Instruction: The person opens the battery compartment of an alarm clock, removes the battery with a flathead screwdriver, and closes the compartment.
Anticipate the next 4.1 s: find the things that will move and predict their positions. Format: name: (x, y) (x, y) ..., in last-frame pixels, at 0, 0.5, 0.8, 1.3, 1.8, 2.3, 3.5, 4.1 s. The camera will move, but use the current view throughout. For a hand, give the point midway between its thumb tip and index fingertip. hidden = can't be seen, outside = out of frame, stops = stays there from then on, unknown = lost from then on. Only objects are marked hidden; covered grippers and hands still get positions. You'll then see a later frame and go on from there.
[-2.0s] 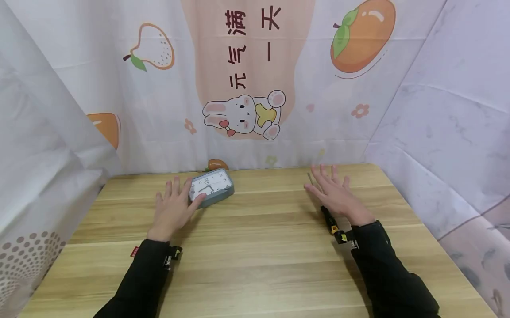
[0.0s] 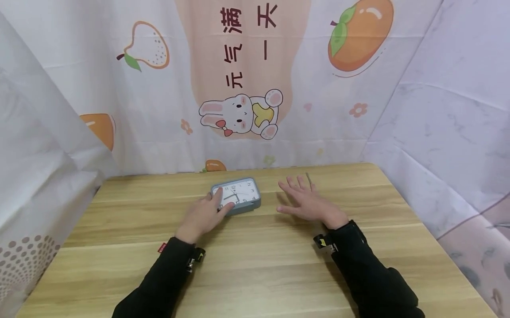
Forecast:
gray-blue alarm clock: (236, 196) (245, 200) (251, 202) (256, 203) (256, 205) stops
left hand: (230, 198) (240, 199) (247, 201) (250, 203) (251, 205) (250, 207) (249, 212) (249, 212)

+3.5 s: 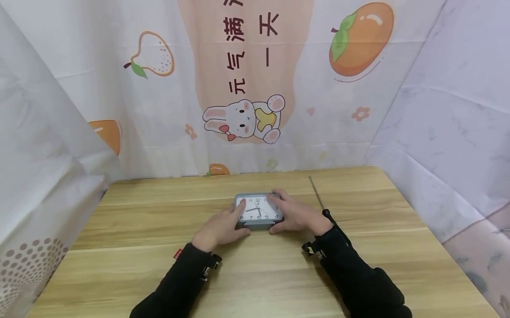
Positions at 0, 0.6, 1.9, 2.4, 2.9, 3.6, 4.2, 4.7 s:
gray-blue alarm clock: (259, 211) (259, 211) (260, 203) (259, 201) (257, 200) (259, 201) stops
left hand: (252, 215) (251, 216) (250, 200) (251, 196) (249, 196) (253, 198) (253, 200) (255, 204)

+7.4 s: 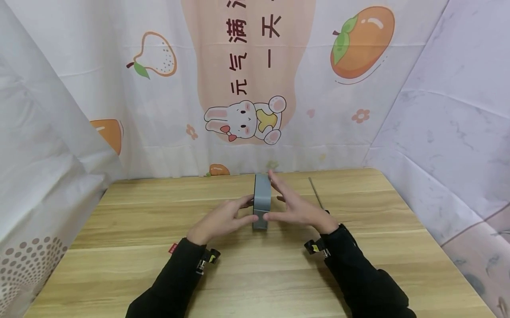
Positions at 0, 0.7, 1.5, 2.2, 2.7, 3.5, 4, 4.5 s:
gray-blue alarm clock: (262, 201) (265, 201) (266, 204) (265, 206) (264, 207) (264, 212) (265, 213) (263, 216)
left hand: (261, 207) (263, 210) (261, 214) (259, 215) (258, 216) stops
right hand: (272, 193) (273, 194) (279, 195) (280, 198) (282, 200) (283, 207) (284, 210) (282, 214)

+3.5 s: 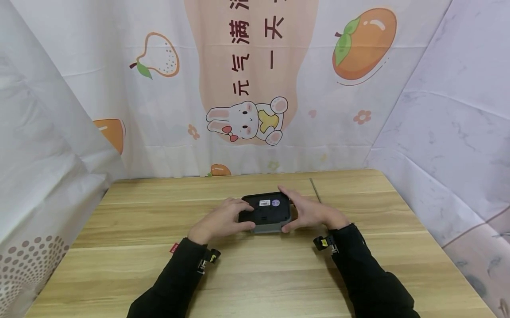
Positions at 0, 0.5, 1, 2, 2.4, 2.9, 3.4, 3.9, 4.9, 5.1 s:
left hand: (258, 220) (259, 219) (257, 218) (256, 215) (261, 215) (264, 219) (268, 220) (268, 220) (268, 224) (268, 224)
right hand: (285, 208) (286, 211) (283, 214) (280, 215) stops

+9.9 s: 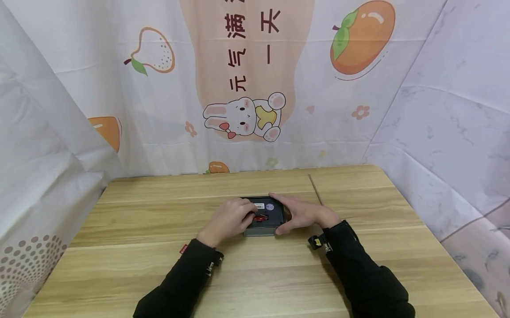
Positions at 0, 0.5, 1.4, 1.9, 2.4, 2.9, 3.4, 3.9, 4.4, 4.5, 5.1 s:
black battery cover: (260, 215) (245, 206) (212, 199) (196, 201) (201, 200) stops
left hand: (260, 215) (247, 205) (215, 201) (199, 204) (202, 209) (202, 209) (206, 205) (217, 202) (240, 198) (243, 201) (254, 214)

